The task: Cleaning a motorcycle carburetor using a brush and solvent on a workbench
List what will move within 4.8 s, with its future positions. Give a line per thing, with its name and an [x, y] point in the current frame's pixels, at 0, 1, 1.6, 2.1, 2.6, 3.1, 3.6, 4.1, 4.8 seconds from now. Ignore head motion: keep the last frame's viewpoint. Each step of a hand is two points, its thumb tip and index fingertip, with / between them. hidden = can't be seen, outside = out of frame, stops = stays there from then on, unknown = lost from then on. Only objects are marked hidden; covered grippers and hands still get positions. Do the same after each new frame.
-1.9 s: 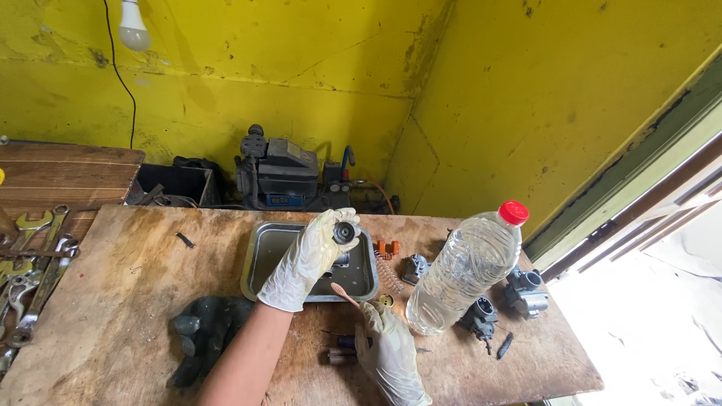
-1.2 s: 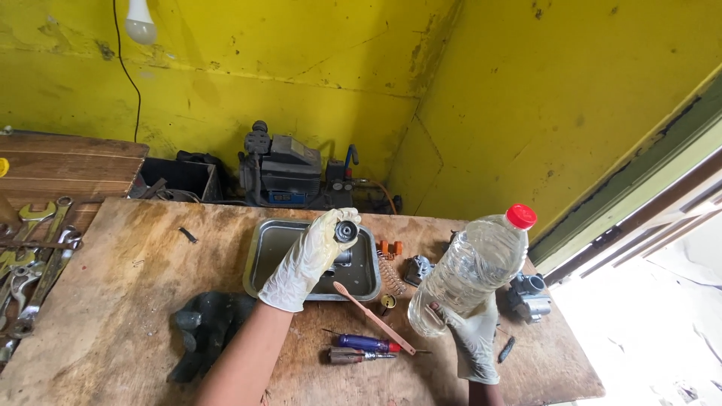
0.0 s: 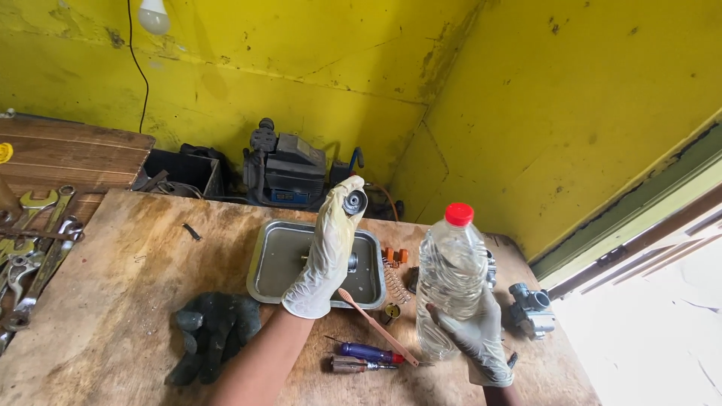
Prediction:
clear plastic bottle with red cap: [450, 284] [392, 267] [388, 277] stops
small round carburetor cap: [354, 203] hidden [331, 206] [326, 207] [326, 207] [325, 207] [323, 206] [323, 209] [318, 211]
left hand: [364, 210]/[360, 183] [330, 208]/[354, 187] [318, 196]/[334, 184] [323, 203]/[331, 186] [338, 211]/[331, 188] [335, 209]/[328, 188] [305, 202]/[327, 189] [309, 202]/[325, 192] [296, 198]/[309, 189]
right hand: [476, 284]/[454, 270] [392, 299]/[417, 258] [397, 301]/[409, 268] [395, 298]/[407, 269] [398, 299]/[409, 271] [396, 303]/[407, 273] stops

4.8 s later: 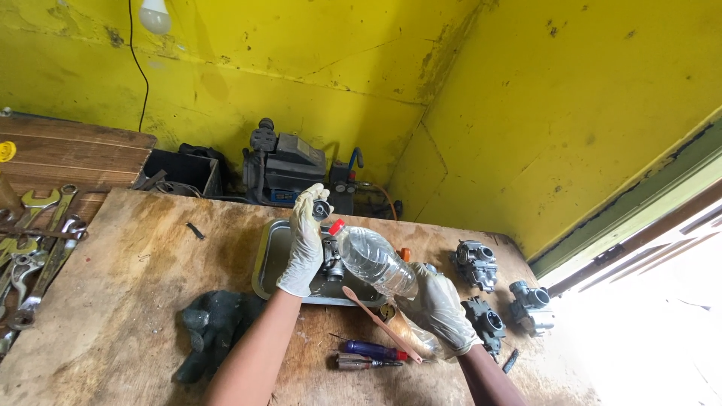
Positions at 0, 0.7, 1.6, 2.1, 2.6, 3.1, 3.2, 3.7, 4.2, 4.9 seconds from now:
left hand: [301, 196]/[313, 188] [305, 203]/[320, 190] [306, 205]/[320, 192] [305, 205]/[319, 193] [306, 204]/[321, 191] [310, 204]/[324, 192] [309, 204]/[324, 192] [313, 205]/[325, 195] [320, 207]/[324, 197] [328, 219]/[318, 201]

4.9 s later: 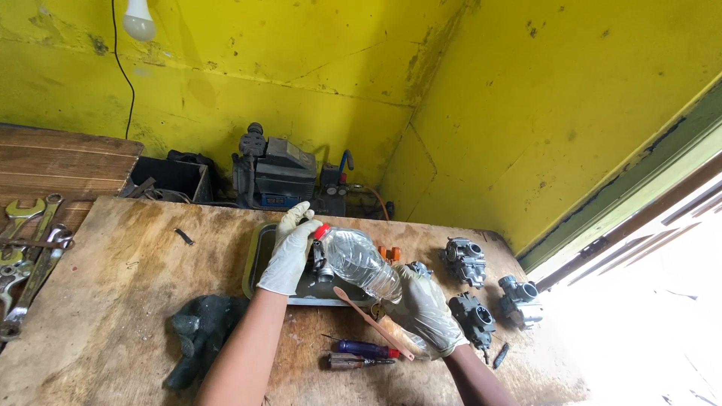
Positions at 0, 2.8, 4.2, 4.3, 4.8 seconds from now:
left hand: [318, 222]/[308, 205] [311, 211]/[324, 204] [313, 231]/[322, 213] [317, 231]/[327, 214] [330, 224]/[329, 213]

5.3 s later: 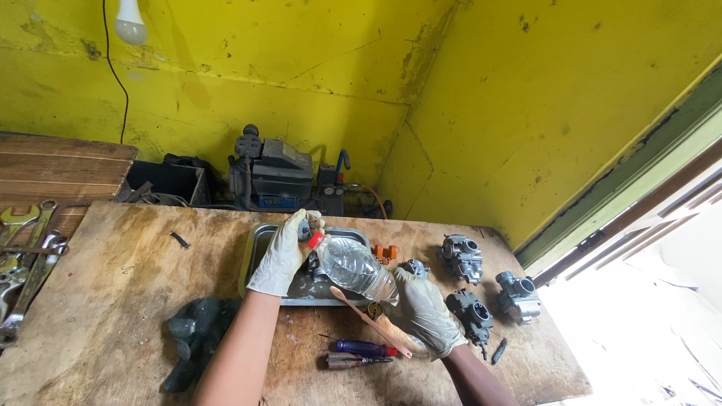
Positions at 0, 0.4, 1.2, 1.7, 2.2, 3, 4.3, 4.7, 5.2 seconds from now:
left hand: [304, 210]/[317, 214] [299, 211]/[306, 213] [314, 238]/[306, 216] [313, 244]/[305, 214] [295, 207]/[309, 215] [294, 201]/[316, 207] [302, 208]/[314, 201] [304, 210]/[317, 202] [299, 209]/[306, 206]

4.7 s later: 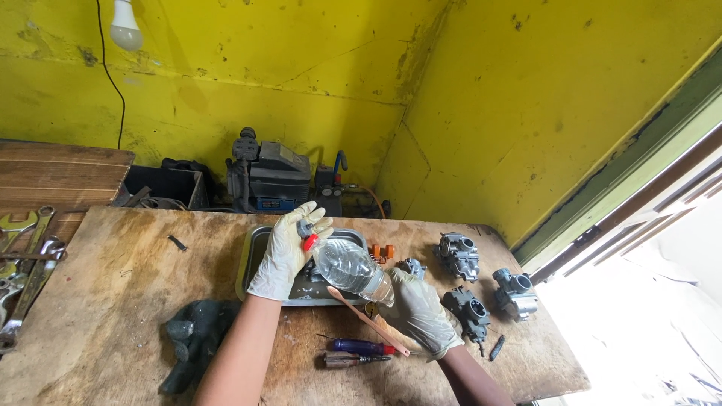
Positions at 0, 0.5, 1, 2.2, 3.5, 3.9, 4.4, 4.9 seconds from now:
clear plastic bottle with red cap: [371, 286] [370, 290] [367, 291] [361, 292] [380, 304] [379, 296] [412, 282] [460, 285]
small round carburetor cap: [303, 229] [298, 231] [297, 232] [296, 228] hidden [402, 251] stops
left hand: [300, 211]/[313, 203] [295, 211]/[302, 207] [294, 212]/[300, 209] [282, 209]/[303, 205] [282, 208]/[306, 207] [285, 203]/[311, 201] [376, 156]/[390, 157] [534, 175]/[539, 176]
right hand: [381, 304]/[391, 281] [369, 308]/[378, 277] [359, 277]/[369, 259] [299, 230]/[297, 225] [390, 241]/[397, 232] [369, 316]/[368, 244] [405, 292]/[418, 237] [425, 297]/[471, 244]

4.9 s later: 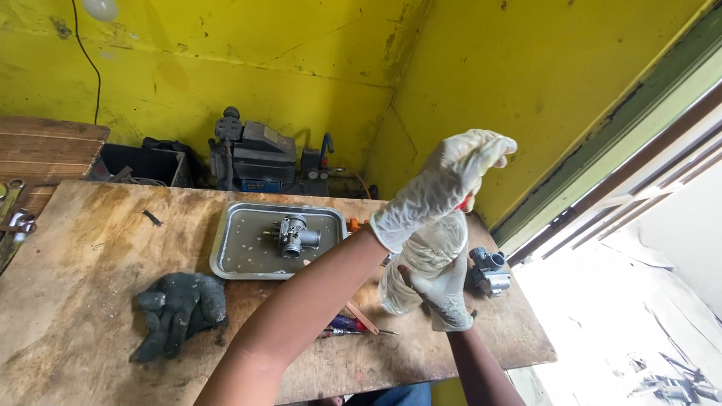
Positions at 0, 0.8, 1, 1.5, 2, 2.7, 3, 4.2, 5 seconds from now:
pink toothbrush: [353, 309] [353, 309] [353, 309] [353, 309] [336, 293] [338, 274] [338, 267] [322, 257] [316, 257]
left hand: [500, 143]/[507, 146] [417, 134]/[436, 130] [359, 138]/[374, 135] [293, 168]/[314, 168] [278, 200]/[289, 182] [296, 205]/[302, 203] [302, 201]/[302, 217] [307, 200]/[306, 234] [303, 197]/[303, 240]
right hand: [397, 268]/[445, 218] [401, 263]/[451, 222] [404, 262]/[453, 221] [460, 275]/[499, 234] [352, 307]/[348, 284] [347, 277]/[345, 280] [350, 278]/[343, 269] [314, 263]/[320, 264] [323, 271]/[317, 263]

